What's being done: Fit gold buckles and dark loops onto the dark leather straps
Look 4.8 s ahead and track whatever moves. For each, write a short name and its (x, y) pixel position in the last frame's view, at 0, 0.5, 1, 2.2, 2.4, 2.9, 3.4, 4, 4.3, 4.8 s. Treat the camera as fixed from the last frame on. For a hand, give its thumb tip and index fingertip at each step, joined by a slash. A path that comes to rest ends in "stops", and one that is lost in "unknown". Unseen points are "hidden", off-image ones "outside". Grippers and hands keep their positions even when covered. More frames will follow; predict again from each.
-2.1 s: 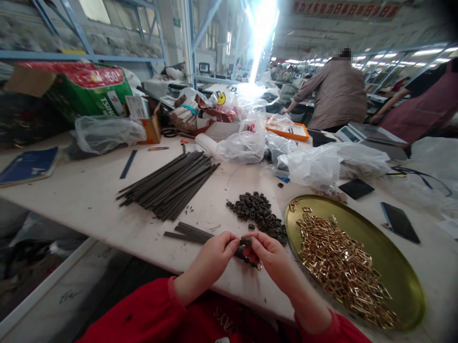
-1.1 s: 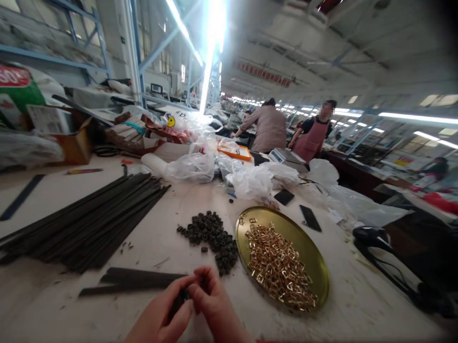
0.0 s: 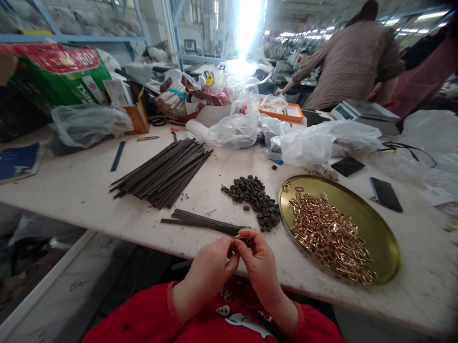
dark leather strap with gold buckle: (233, 250) (237, 251) (238, 250) (236, 255) (234, 260) (229, 260) (232, 266) (234, 264) (235, 231) (207, 222)
small dark leather loop: hidden (239, 251) hidden (234, 256) (231, 261) (221, 260) (230, 266) (234, 265) hidden hidden
left hand: (233, 253)/(235, 252) (233, 257)/(237, 262) (242, 254)/(244, 262) (227, 259)/(232, 270) (227, 263)/(229, 278) (223, 261)/(228, 253) (229, 267)/(226, 279) (229, 268)/(226, 285) (233, 236)/(228, 237) (195, 182)/(193, 183)
right hand: (237, 240)/(239, 236) (243, 248)/(237, 242) (243, 245)/(242, 243) (234, 261)/(234, 248) (235, 263)/(233, 260) (241, 257)/(240, 258) (240, 262)/(239, 265) (238, 268)/(231, 260) (239, 238)/(235, 232) (230, 236)/(229, 225)

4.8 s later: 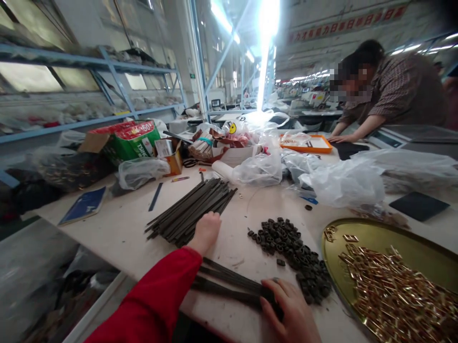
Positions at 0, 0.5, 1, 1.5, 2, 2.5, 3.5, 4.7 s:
dark leather strap: hidden hidden (241, 235) (250, 322) (236, 313) (254, 299) (232, 329) (220, 323)
small dark leather loop: hidden hidden hidden hidden (280, 262) (287, 278) (285, 279) (281, 283)
left hand: (222, 224)/(220, 224) (219, 224)/(214, 223) (225, 249)/(229, 247) (268, 312)/(272, 316) (254, 292)/(263, 296) (260, 305)/(264, 314) (250, 299)/(259, 286) (233, 260)/(235, 253)
right hand: (266, 303)/(262, 285) (269, 300)/(266, 279) (312, 286)/(308, 268) (284, 269)/(278, 272) (283, 265)/(282, 267) (282, 280)/(283, 276) (287, 279)/(290, 281) (286, 285)/(289, 283)

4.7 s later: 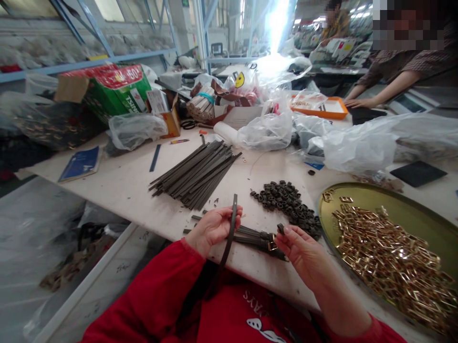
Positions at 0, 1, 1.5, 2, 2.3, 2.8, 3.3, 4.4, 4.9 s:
dark leather strap: (225, 257) (224, 250) (220, 253) (215, 245) (215, 246) (263, 233) (266, 241) (272, 242) (268, 234)
small dark leather loop: (281, 229) (281, 229) (281, 231) (280, 230) (281, 232) (281, 230) (281, 235) (270, 243) hidden
left hand: (236, 213)/(238, 207) (239, 213)/(243, 207) (237, 213)/(241, 207) (233, 206)/(236, 200) (234, 208)/(237, 202) (261, 232)/(258, 241) (263, 241)/(262, 251) (269, 248)/(267, 232) (272, 235)/(261, 245)
right hand: (285, 229)/(287, 229) (286, 231)/(287, 231) (285, 232)/(287, 231) (285, 232)/(287, 231) (287, 234)/(288, 232) (286, 232)/(286, 231) (286, 236)/(285, 237) (273, 252)/(269, 248) (341, 208)/(341, 209)

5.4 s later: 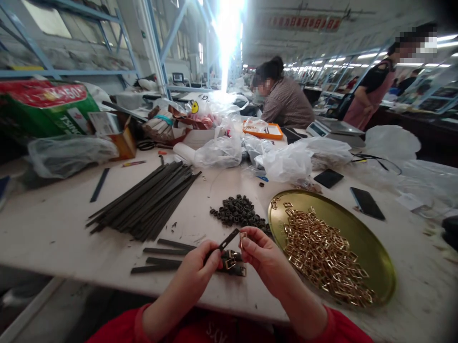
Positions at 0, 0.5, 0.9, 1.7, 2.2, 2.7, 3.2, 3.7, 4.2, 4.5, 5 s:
dark leather strap: (218, 250) (215, 262) (208, 270) (211, 281) (220, 284) (215, 277) (220, 279) (223, 285) (220, 261) (220, 257) (217, 256)
gold buckle: (243, 240) (223, 259) (217, 271) (216, 280) (221, 282) (221, 274) (221, 274) (225, 281) (227, 256) (227, 256) (220, 256)
small dark leather loop: hidden hidden hidden hidden hidden hidden hidden hidden (247, 228) (244, 229) (224, 252)
left hand: (221, 252)/(222, 263) (211, 265)/(218, 264) (219, 272)/(217, 276) (217, 280)/(214, 288) (220, 288)/(217, 292) (220, 283)/(223, 283) (214, 278)/(219, 283) (225, 291)/(235, 280) (224, 263)/(225, 268) (222, 257)/(224, 263) (220, 254)/(225, 259)
right hand: (244, 240)/(242, 233) (224, 259)/(221, 248) (219, 262)/(218, 267) (219, 295)/(218, 293) (226, 287)/(234, 287) (227, 275)/(227, 278) (229, 282)/(222, 278) (224, 279)/(228, 270) (250, 225)/(249, 228) (246, 230)/(244, 230) (227, 253)/(231, 251)

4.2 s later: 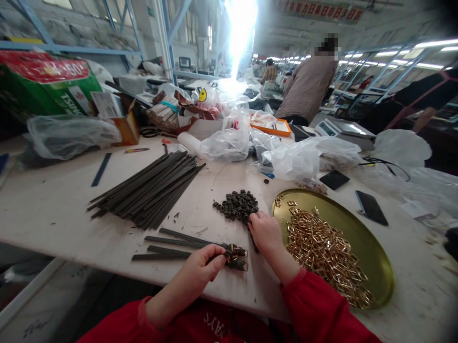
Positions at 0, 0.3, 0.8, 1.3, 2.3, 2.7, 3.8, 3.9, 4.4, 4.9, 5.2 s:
dark leather strap: (224, 253) (224, 250) (222, 248) (222, 248) (224, 257) (224, 261) (220, 257) (219, 256) (221, 266) (224, 267) (224, 271)
gold buckle: (231, 250) (231, 249) (225, 249) hidden hidden hidden (222, 253) (222, 253) (224, 260) (235, 262) (232, 269)
small dark leather loop: (250, 223) (247, 223) (229, 245) (228, 243) (225, 258) (226, 261) hidden hidden hidden hidden hidden
left hand: (228, 256)/(228, 261) (227, 250)/(227, 256) (225, 247)/(229, 252) (222, 246)/(226, 248) (221, 262)/(222, 268) (220, 263)/(224, 266) (221, 260)/(225, 266) (222, 259)/(226, 264) (225, 260)/(226, 257) (227, 271)/(227, 270) (225, 271)/(226, 274)
right hand: (253, 220)/(252, 223) (249, 224)/(248, 225) (233, 247)/(236, 245) (230, 246)/(231, 251) (225, 261)/(227, 257) (226, 265)/(227, 261) (224, 260)/(226, 256) (225, 261)/(225, 256) (226, 259)/(221, 245) (228, 267)/(229, 252) (232, 278)/(229, 259)

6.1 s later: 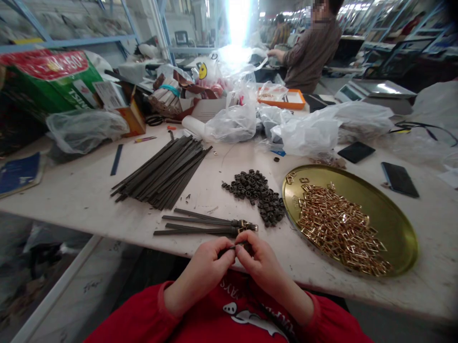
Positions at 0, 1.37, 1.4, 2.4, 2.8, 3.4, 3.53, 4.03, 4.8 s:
dark leather strap: (235, 250) (236, 269) (237, 269) (220, 226) (198, 217) stops
gold buckle: (243, 247) hidden hidden (241, 224) (237, 215) hidden hidden hidden hidden
dark leather strap: hidden hidden hidden hidden (184, 168) (216, 213) (217, 238) (222, 222) (231, 220)
small dark leather loop: hidden hidden hidden hidden hidden hidden hidden (244, 194) (250, 203)
left hand: (233, 253)/(239, 262) (229, 265)/(239, 251) (230, 266)/(240, 250) (226, 231)/(228, 218) (183, 174)/(183, 174) (198, 222)/(204, 222) (206, 249)/(214, 248) (225, 224)/(228, 226) (231, 223)/(233, 230)
right hand: (237, 249)/(235, 249) (245, 263)/(235, 250) (245, 264)/(234, 250) (240, 225)/(237, 215) (241, 221)/(241, 210) (262, 206)/(260, 199) (257, 209)/(256, 213) (247, 196)/(245, 196) (253, 202)/(251, 202)

